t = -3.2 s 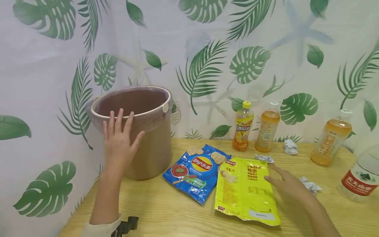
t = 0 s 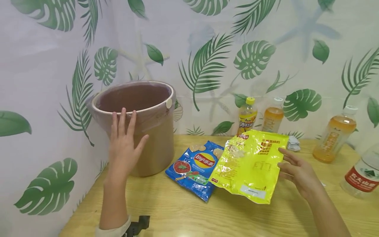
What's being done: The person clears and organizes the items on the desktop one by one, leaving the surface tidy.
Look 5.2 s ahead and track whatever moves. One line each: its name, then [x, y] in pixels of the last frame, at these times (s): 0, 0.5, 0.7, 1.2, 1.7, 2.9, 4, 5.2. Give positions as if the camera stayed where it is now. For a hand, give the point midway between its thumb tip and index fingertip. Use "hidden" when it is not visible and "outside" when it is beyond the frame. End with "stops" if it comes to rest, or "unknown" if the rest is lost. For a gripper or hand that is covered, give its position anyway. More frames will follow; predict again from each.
yellow chip bag: [249, 165] [245, 149] [242, 140] [236, 116] [227, 102] [186, 76] [176, 80] [169, 85]
right hand: [276, 151] [272, 136] [272, 127] [267, 109] [259, 97] [215, 76] [194, 81] [187, 88]

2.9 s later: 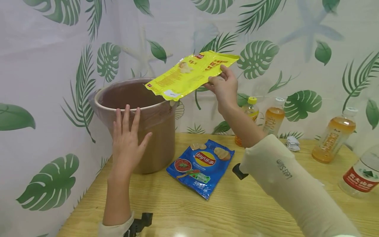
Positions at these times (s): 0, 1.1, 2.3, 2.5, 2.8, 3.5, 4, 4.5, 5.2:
yellow chip bag: [191, 74] [180, 78] [172, 83] [170, 85] [160, 93] hidden hidden hidden hidden
right hand: [219, 76] [198, 79] [191, 86] [189, 87] [188, 88] [204, 105] [223, 132] [231, 146] [231, 157]

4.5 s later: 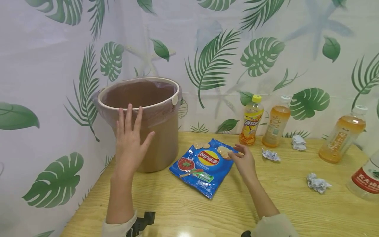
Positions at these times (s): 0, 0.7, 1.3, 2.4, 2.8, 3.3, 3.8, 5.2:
blue Lay's chip bag: [204, 167] [204, 167] [204, 167] [206, 163] [206, 161] [208, 159] [213, 151] [222, 133]
right hand: [235, 146] [235, 157] [231, 157] [231, 153] [231, 153] [233, 150] [239, 144] [249, 127]

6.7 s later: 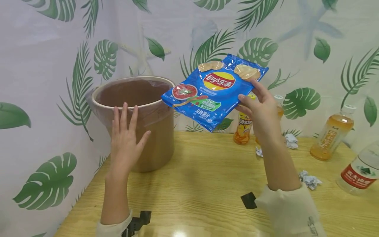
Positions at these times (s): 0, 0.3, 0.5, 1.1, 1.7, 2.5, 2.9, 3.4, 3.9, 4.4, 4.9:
blue Lay's chip bag: [214, 91] [207, 85] [203, 82] [191, 77] [185, 74] [178, 72] [177, 78] [166, 86] hidden hidden hidden
right hand: [246, 88] [237, 82] [232, 80] [216, 75] [205, 72] [194, 74] [191, 80] [184, 88] [186, 93] [208, 108] [248, 124]

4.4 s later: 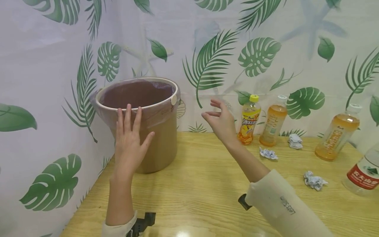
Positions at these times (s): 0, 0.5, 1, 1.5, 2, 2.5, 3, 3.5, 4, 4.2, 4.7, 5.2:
crumpled white paper ball: [314, 180] [314, 180] [314, 180] [314, 180] [317, 179] [316, 180] [316, 180] [317, 179] [316, 178] [315, 177] [308, 175] [297, 176]
right hand: [211, 108] [252, 125] [301, 145] [322, 162] [313, 170] [309, 173] [310, 174] [312, 175] [312, 174] [311, 174] [305, 172] [294, 169]

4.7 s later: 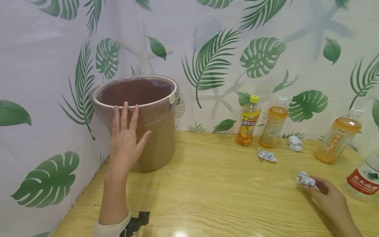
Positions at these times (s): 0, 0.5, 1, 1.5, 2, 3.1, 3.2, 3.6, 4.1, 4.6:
crumpled white paper ball: [306, 180] [294, 177] [278, 171] [263, 159] [244, 147] [197, 115] [193, 113] [179, 102] [161, 90] [157, 93]
right hand: [304, 175] [293, 172] [279, 165] [265, 155] [247, 144] [204, 117] [201, 115] [188, 105] [172, 95] [168, 97]

